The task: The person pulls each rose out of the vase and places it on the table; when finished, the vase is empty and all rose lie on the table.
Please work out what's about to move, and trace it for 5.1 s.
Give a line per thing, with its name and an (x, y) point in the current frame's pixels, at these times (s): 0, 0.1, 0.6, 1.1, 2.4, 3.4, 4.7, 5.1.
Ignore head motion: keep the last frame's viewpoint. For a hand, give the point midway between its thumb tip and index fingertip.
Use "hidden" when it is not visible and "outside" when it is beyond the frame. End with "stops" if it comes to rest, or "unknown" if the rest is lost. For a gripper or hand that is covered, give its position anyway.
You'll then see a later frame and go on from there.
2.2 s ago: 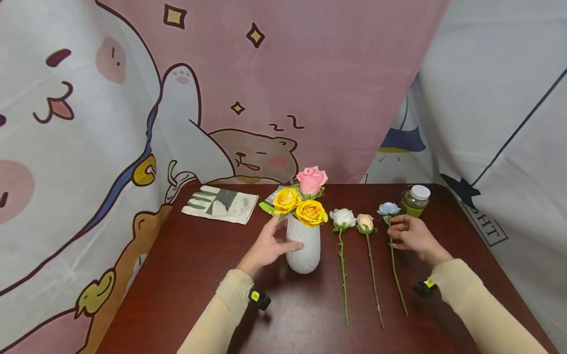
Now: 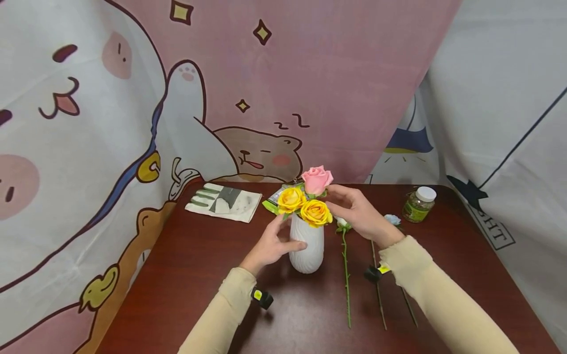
pink rose: (316, 180) (316, 180) (319, 181) (323, 175) (329, 155) (356, 122) (416, 85) (443, 77)
right hand: (325, 197) (320, 198) (320, 204) (318, 193) (324, 176) (345, 149) (393, 117) (412, 109)

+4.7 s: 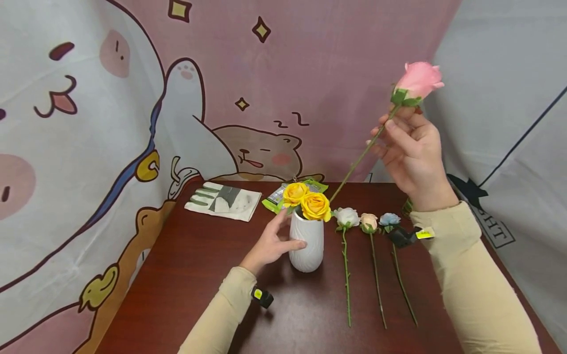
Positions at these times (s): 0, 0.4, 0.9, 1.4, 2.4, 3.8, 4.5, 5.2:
pink rose: (417, 83) (445, 75) (485, 61) (490, 79) (412, 183) (407, 219) stops
right hand: (393, 116) (412, 107) (450, 96) (465, 115) (422, 205) (419, 239) (384, 218) (331, 209)

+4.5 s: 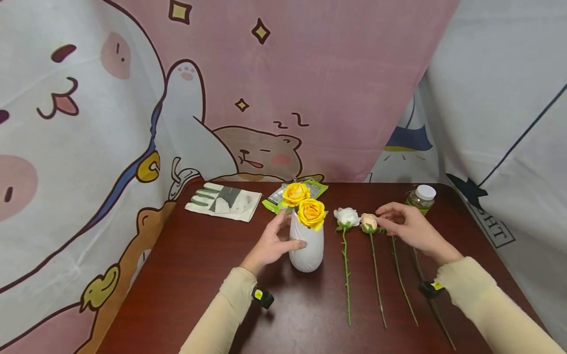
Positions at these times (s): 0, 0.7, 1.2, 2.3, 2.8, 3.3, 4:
yellow rose: (311, 213) (311, 213) (310, 213) (327, 196) (338, 176) (347, 163) (374, 135)
right hand: (384, 218) (331, 209) (316, 215) (324, 201) (332, 184) (337, 176) (358, 155)

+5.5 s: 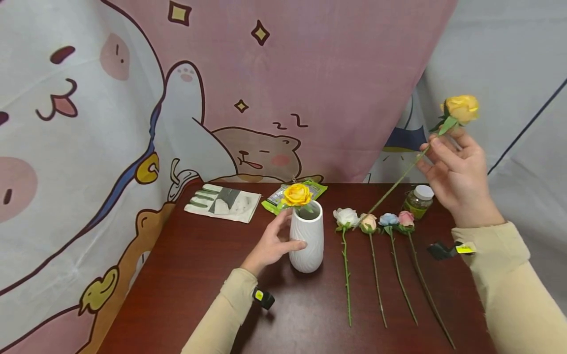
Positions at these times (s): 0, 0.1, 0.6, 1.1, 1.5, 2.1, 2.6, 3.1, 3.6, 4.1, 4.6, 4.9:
yellow rose: (461, 109) (462, 111) (442, 147) (424, 196) (428, 217) (424, 221) stops
right hand: (445, 135) (449, 139) (447, 172) (439, 214) (444, 237) (439, 242) (441, 239) (413, 220) (360, 213) (327, 202) (306, 204) (302, 206)

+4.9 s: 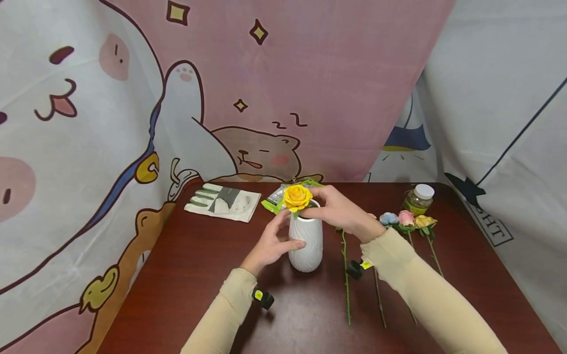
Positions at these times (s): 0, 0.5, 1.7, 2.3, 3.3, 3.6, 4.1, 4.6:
yellow rose: (297, 198) (297, 197) (320, 165) (326, 153) (373, 121) (401, 115) (451, 107) (475, 125)
right hand: (300, 206) (300, 207) (316, 180) (324, 176) (361, 145) (385, 136) (429, 131) (460, 147)

